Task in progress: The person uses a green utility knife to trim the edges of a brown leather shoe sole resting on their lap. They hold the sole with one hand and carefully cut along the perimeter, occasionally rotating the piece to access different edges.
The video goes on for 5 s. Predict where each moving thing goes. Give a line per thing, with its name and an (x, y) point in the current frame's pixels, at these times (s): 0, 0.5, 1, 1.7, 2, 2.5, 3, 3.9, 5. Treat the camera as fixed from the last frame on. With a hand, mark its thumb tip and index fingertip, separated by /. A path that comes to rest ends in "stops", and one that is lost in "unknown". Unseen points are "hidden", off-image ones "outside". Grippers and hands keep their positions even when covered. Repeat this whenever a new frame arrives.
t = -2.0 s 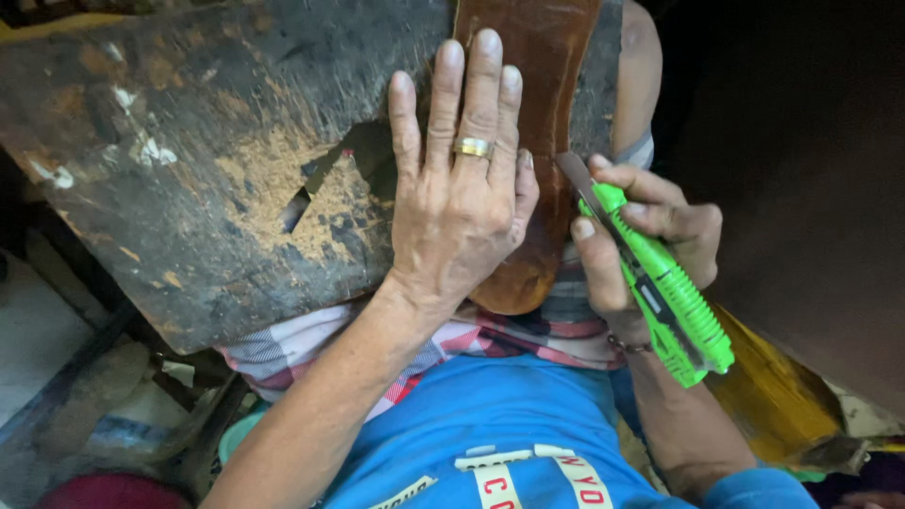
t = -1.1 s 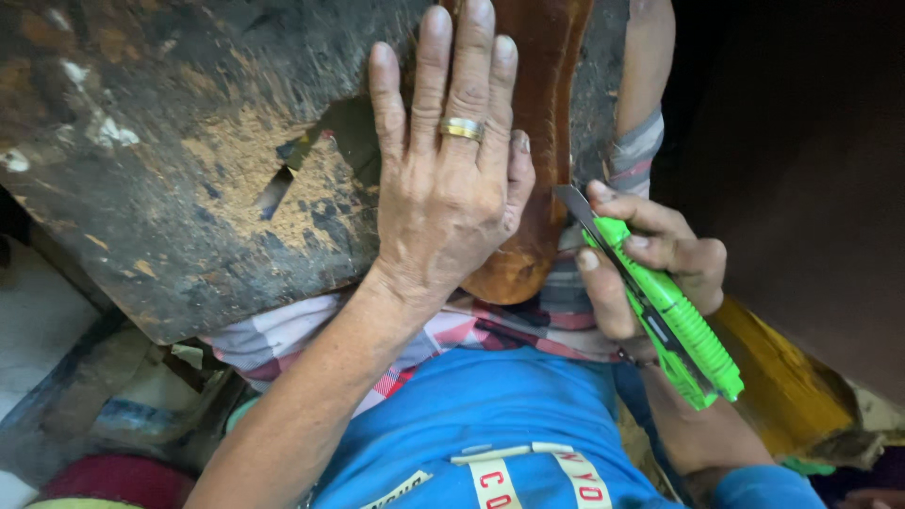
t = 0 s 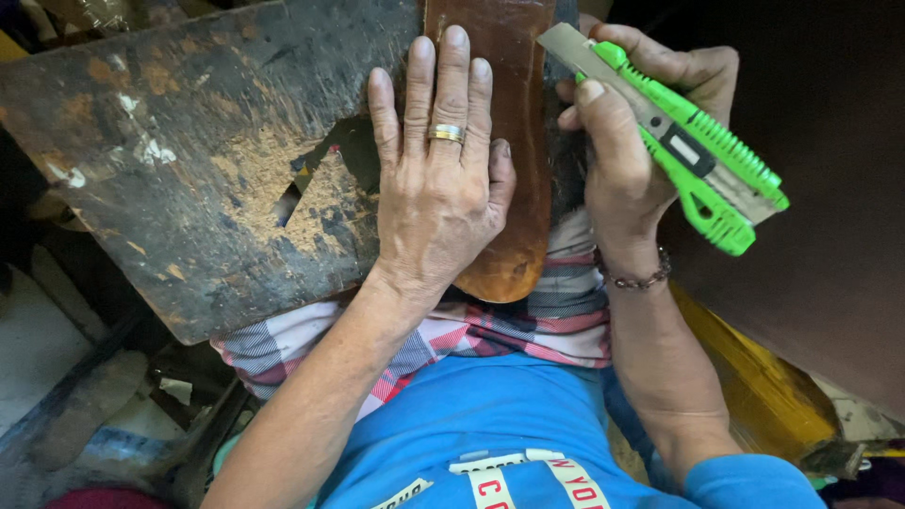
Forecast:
green utility knife: (673, 141) (652, 157) (634, 195) (630, 235) (630, 249) (640, 262) (644, 283) (703, 285) (652, 165)
right hand: (593, 77)/(648, 67) (585, 95)/(640, 88) (562, 135)/(612, 133) (565, 181)/(613, 177) (569, 204)/(619, 203) (575, 223)/(622, 217) (582, 247)/(628, 237) (609, 247)/(658, 230) (580, 106)/(638, 98)

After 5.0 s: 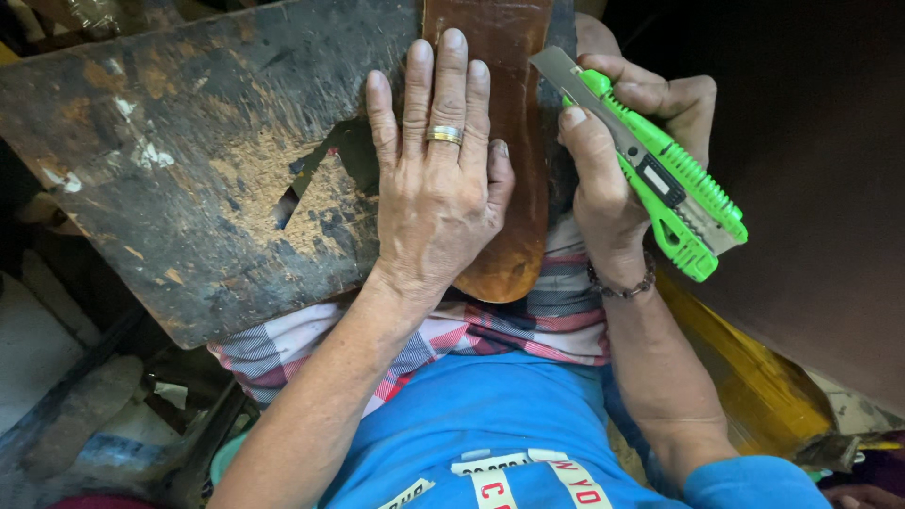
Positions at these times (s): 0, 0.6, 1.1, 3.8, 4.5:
green utility knife: (648, 167) (639, 199) (645, 245) (650, 193) (638, 196)
brown leather shoe sole: (495, 106) (494, 107) (493, 103) (504, 70) (488, 55)
left hand: (500, 139)/(482, 62) (500, 137)/(482, 62) (499, 131)/(480, 58) (499, 43)/outside (497, 114)/(486, 21)
right hand: (576, 109)/(633, 101) (565, 146)/(612, 139) (574, 208)/(621, 196) (580, 147)/(624, 135) (573, 149)/(625, 142)

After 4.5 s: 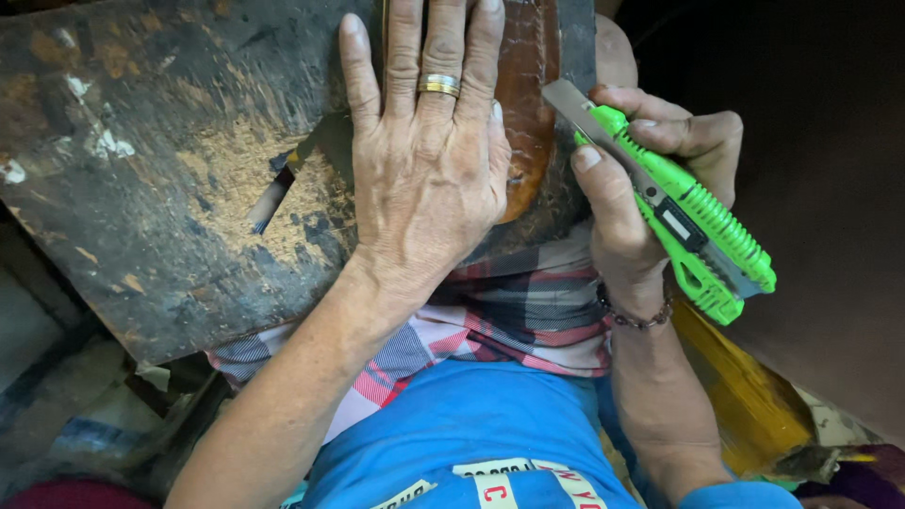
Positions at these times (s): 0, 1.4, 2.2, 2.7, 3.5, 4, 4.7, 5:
green utility knife: (667, 206) (657, 240) (664, 261) (708, 145) (699, 149) (719, 94) (697, 150) (672, 182)
brown leather shoe sole: (495, 42) (485, 39) (482, 32) (477, 19) stops
left hand: (503, 111)/(493, 1) (499, 97)/outside (496, 93)/outside (499, 100)/outside (500, 95)/outside (500, 84)/outside (505, 91)/outside (501, 93)/outside
right hand: (592, 150)/(653, 143) (586, 178)/(646, 178) (590, 193)/(653, 195) (618, 93)/(690, 68) (612, 97)/(683, 77) (624, 47)/(703, 21) (592, 104)/(657, 85) (589, 128)/(653, 116)

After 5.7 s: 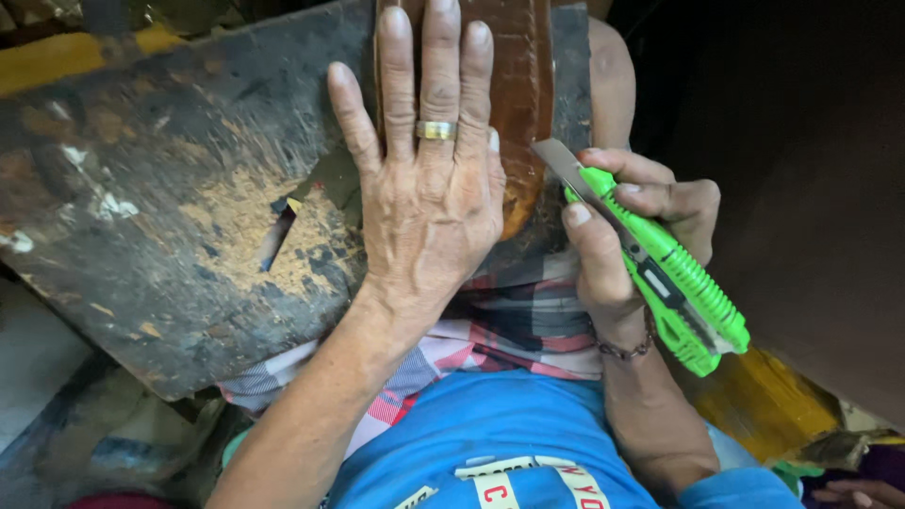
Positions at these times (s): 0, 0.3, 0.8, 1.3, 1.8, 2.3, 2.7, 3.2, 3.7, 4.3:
green utility knife: (648, 260) (646, 280) (726, 257) (696, 161) (676, 211) (654, 258) (655, 276) (712, 176) (692, 165) (688, 185)
right hand: (581, 207)/(641, 204) (576, 221)/(632, 223) (623, 195)/(689, 184) (611, 115)/(679, 93) (583, 162)/(641, 150) (580, 196)/(636, 191) (580, 219)/(635, 220) (625, 127)/(687, 118) (610, 118)/(678, 101) (612, 138)/(673, 117)

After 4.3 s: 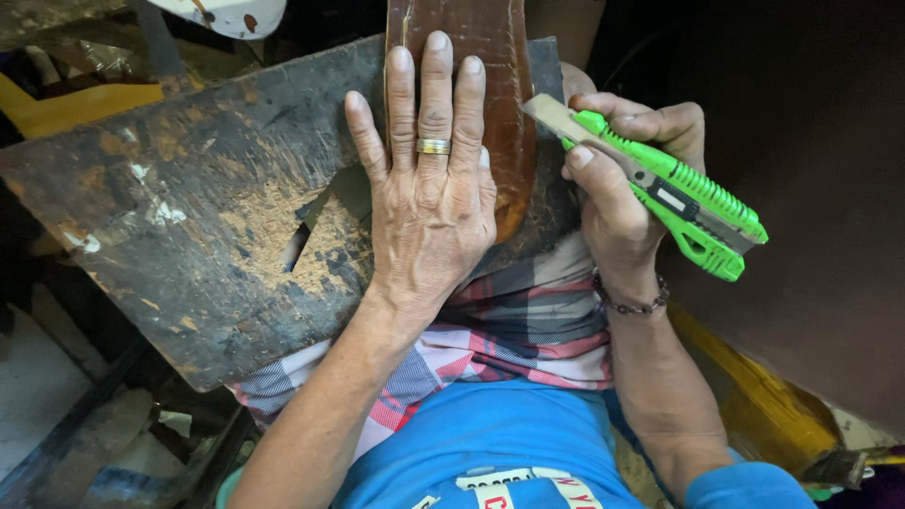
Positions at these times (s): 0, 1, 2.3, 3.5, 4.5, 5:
green utility knife: (653, 187) (641, 204) (614, 128) (569, 124) (576, 122) (613, 110)
brown leather shoe sole: (461, 85) (454, 85) (451, 131) (450, 117) (447, 118) (470, 112)
left hand: (483, 145)/(475, 63) (427, 35)/outside (393, 120)/(386, 45) (401, 117)/(390, 39) (401, 114)/(386, 36) (417, 107)/(409, 19)
right hand: (585, 149)/(636, 129) (570, 171)/(617, 156) (533, 150)/(551, 135) (503, 168)/(522, 130) (506, 167)/(526, 128) (522, 160)/(545, 126)

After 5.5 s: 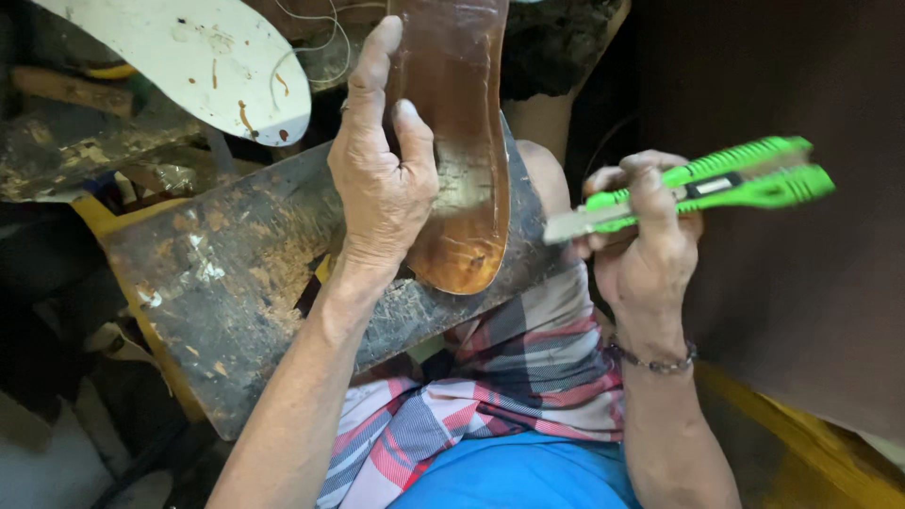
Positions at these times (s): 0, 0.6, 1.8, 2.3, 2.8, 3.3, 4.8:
green utility knife: (696, 189) (608, 232) (613, 243) (615, 208) (611, 223) (608, 257) (595, 254)
left hand: (393, 107)/(385, 31) (395, 92)/(369, 30) (394, 90)/(368, 33) (406, 89)/(389, 29) (460, 156)/(488, 139) (504, 152)/(506, 144) (501, 145)/(500, 136)
right hand: (654, 170)/(621, 171) (534, 220)/(565, 192) (538, 230)/(577, 201) (537, 206)/(566, 176) (530, 211)/(568, 189) (541, 232)/(573, 215) (540, 226)/(571, 201)

